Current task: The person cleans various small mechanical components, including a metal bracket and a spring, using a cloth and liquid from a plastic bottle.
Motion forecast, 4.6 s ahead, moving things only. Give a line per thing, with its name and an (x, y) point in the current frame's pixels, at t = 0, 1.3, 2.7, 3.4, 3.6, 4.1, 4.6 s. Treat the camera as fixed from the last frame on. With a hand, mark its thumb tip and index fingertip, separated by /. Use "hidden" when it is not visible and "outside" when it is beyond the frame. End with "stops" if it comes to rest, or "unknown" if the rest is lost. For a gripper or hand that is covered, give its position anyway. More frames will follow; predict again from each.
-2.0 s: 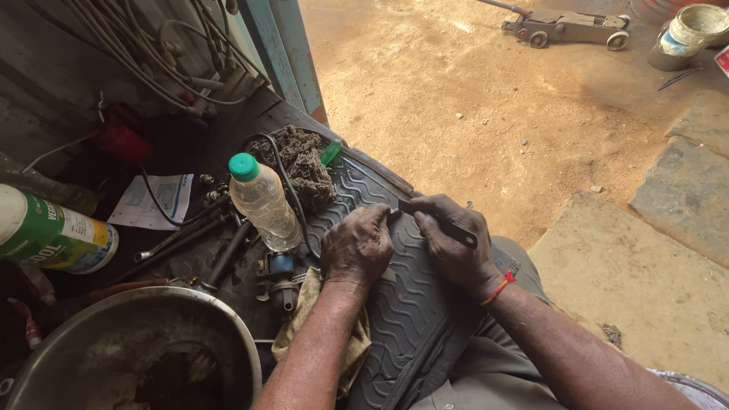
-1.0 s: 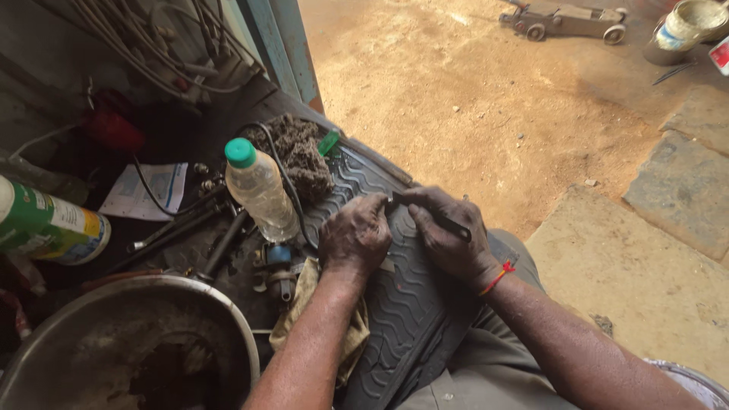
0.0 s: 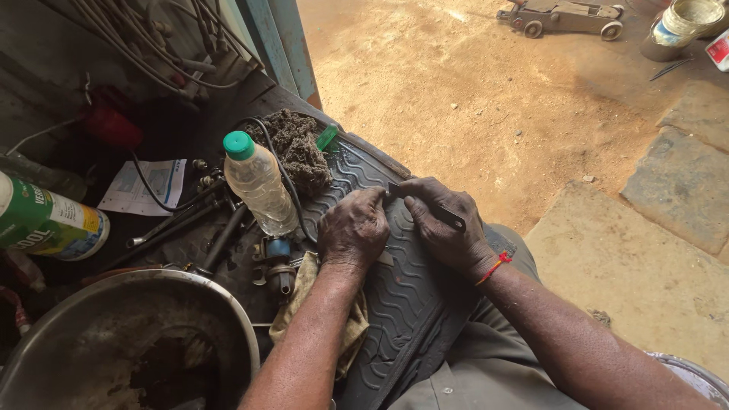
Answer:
small metal pin-like component: (386, 194) (387, 196) (389, 207) (385, 206) stops
left hand: (377, 199)/(380, 190) (375, 200)/(381, 192) (388, 210)/(381, 208) (384, 208)/(378, 206) (382, 210)/(379, 201) (385, 216)/(377, 216) (381, 213)/(377, 214)

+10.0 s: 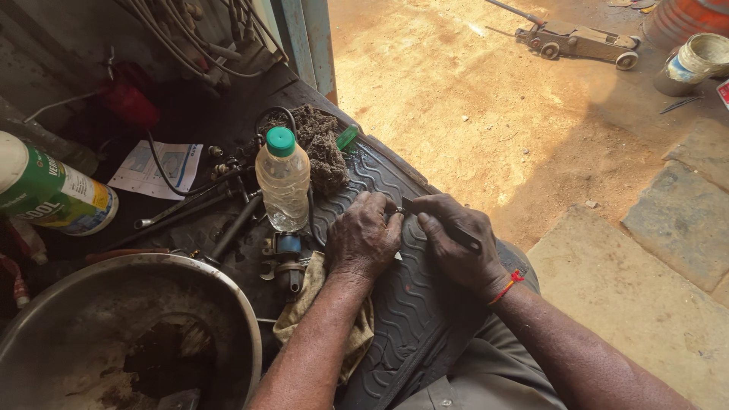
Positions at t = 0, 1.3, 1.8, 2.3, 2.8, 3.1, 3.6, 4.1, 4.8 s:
dirty beige cloth: (322, 314) (322, 314) (322, 314) (322, 314) (322, 314) (322, 314) (322, 314) (322, 314) (347, 347)
right hand: (422, 214)/(416, 202) (423, 212)/(418, 201) (425, 213)/(418, 204) (423, 211)/(417, 200) (421, 212)/(414, 202) (425, 212)/(419, 200) (422, 213)/(416, 202) (431, 250)/(421, 238) (370, 347)/(375, 331)

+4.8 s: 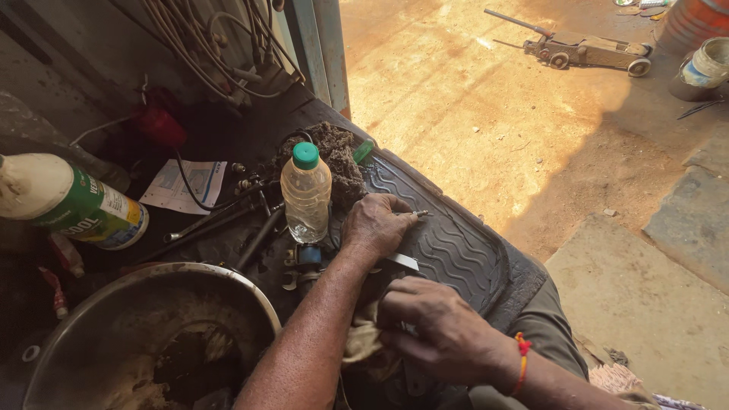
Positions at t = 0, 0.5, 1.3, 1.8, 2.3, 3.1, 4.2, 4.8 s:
dirty beige cloth: (367, 339) (481, 237) (435, 243) (443, 232) (437, 239) (432, 230) (387, 282) (387, 282)
right hand: (388, 339)/(393, 325) (524, 181)/(520, 176) (417, 202)/(420, 205) (447, 190)/(439, 176) (423, 206)/(418, 200) (419, 211)/(421, 214) (403, 252)/(401, 224) (276, 213)/(293, 150)

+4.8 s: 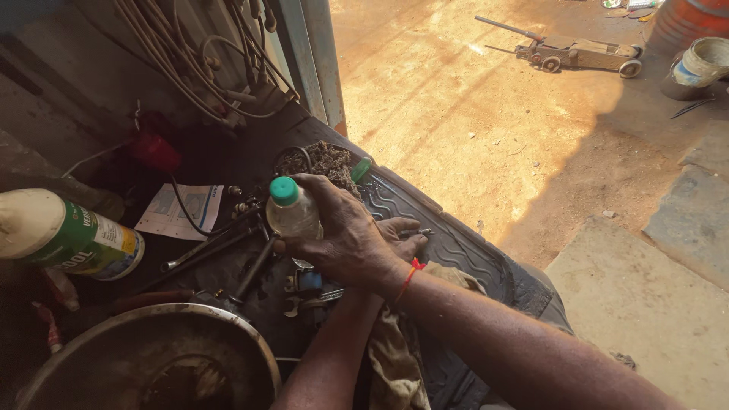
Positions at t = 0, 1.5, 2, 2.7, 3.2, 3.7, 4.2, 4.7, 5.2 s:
small metal pin-like component: (423, 232) (417, 217) (417, 216) (417, 217) (418, 215) (416, 215) (413, 216) (416, 215) hidden
clear plastic bottle with green cap: (294, 220) (470, 209) (465, 201) (463, 197) (463, 198) (463, 200) (461, 201) (460, 199) (394, 173)
left hand: (425, 237)/(417, 224) (419, 221)/(415, 217) (418, 219)/(415, 215) (418, 221)/(415, 218) (417, 216)/(415, 218) (417, 214)/(415, 218) (420, 221)/(411, 217) (420, 219)/(416, 217) (425, 222)/(412, 221)
right hand: (275, 246)/(291, 178) (465, 231)/(432, 185) (461, 225)/(427, 179) (458, 222)/(426, 175) (458, 223)/(425, 177) (460, 225)/(425, 179) (456, 227)/(423, 180) (457, 226)/(426, 179) (376, 193)/(380, 113)

